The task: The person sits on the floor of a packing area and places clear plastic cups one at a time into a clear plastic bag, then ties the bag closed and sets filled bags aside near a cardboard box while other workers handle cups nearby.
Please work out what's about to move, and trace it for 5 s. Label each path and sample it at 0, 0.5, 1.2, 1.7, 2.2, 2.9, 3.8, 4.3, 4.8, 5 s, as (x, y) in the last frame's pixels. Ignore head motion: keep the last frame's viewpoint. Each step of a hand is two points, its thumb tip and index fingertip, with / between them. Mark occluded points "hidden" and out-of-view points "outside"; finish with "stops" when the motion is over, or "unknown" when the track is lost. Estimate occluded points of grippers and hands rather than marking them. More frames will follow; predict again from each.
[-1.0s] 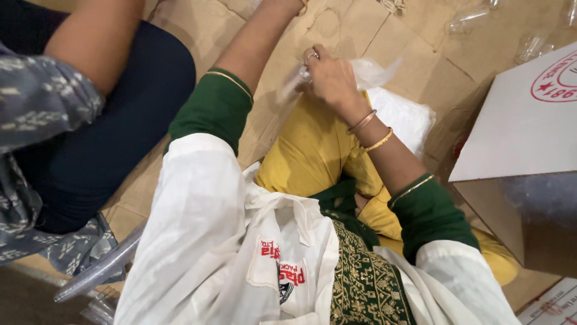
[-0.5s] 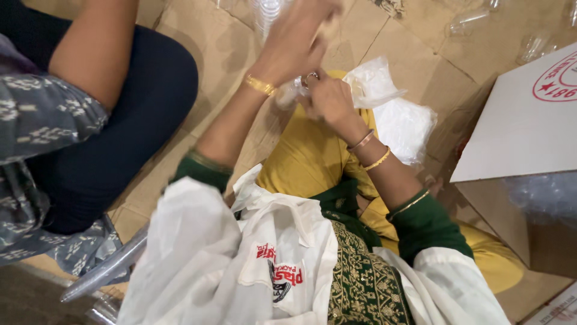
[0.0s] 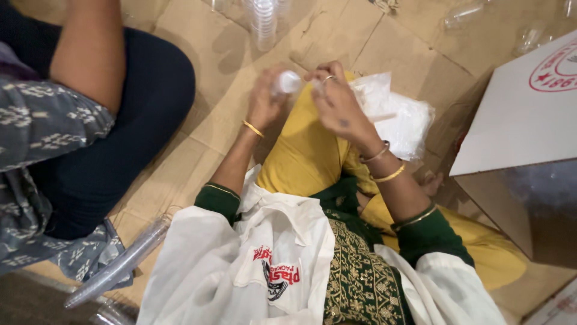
short stack of clear plastic cups: (286, 85) (257, 68) stops
clear plastic bag: (370, 94) (348, 120) (326, 115) (328, 119) (332, 140) (337, 141) (277, 112) (277, 57) (279, 61) (279, 61)
clear plastic bag: hidden hidden hidden hidden hidden hidden (335, 143) (332, 122) (336, 111) (339, 112)
left hand: (286, 92)/(278, 65) (261, 86)/(229, 59) (327, 87)/(326, 84) (329, 92)/(327, 86) (309, 80)/(306, 89) (328, 88)/(322, 94) (251, 74)/(248, 68) (265, 60)/(261, 59) (242, 29)/(195, 14) (244, 36)/(203, 11)
right hand: (313, 93)/(308, 80) (362, 88)/(362, 58) (358, 85)/(368, 80) (352, 89)/(374, 81) (355, 83)/(367, 81) (356, 85)/(373, 75) (300, 77)/(309, 77) (302, 54)/(306, 30) (360, 70)/(363, 69) (360, 78)/(373, 69)

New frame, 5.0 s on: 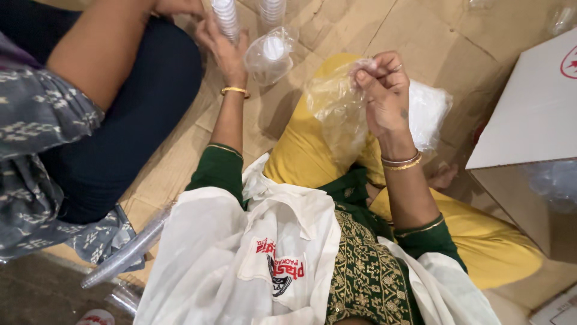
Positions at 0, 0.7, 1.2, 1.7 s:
short stack of clear plastic cups: (272, 53) (272, 53) (274, 62) (267, 64)
tall stack of clear plastic cups: (225, 18) (247, 23) (273, 28) (272, 29)
clear plastic bag: (338, 107) (331, 105) (338, 112) (322, 132)
left hand: (246, 26)/(203, 2) (279, 46)/(242, 22) (289, 62)/(252, 17) (331, 103)/(321, 100)
right hand: (360, 72)/(373, 63) (363, 69)/(366, 63) (355, 74)/(353, 74) (344, 80)/(342, 93)

